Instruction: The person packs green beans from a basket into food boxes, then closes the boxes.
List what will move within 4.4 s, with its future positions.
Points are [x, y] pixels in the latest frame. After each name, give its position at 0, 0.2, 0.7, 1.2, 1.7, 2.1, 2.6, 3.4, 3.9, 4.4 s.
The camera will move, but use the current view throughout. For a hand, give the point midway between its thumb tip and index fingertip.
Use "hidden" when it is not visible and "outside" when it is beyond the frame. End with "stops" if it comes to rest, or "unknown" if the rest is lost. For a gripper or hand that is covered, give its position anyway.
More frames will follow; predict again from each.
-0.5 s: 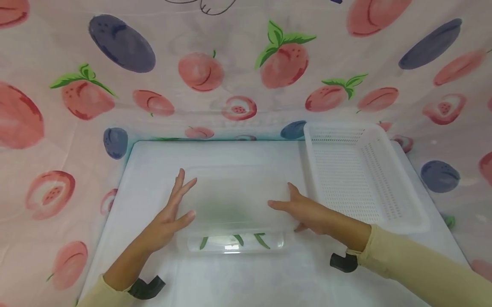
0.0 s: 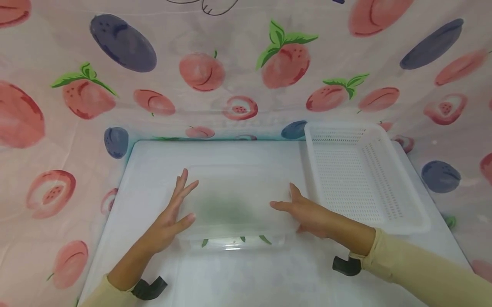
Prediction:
translucent plastic lid: [236, 202] [238, 195] [241, 188] [242, 193] stops
clear food box with green beans: [236, 215] [238, 208] [241, 199] stops
left hand: [199, 198] [202, 192] [211, 192] [212, 203] [213, 205] [213, 204] [213, 203] [214, 196] [224, 181] [228, 181]
right hand: [283, 194] [283, 186] [285, 181] [284, 188] [284, 188] [284, 189] [283, 189] [276, 183] [256, 171] [253, 170]

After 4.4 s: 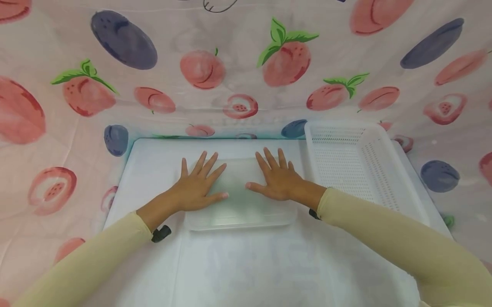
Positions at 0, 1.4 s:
left hand: [228, 180] [234, 211]
right hand: [253, 169] [259, 201]

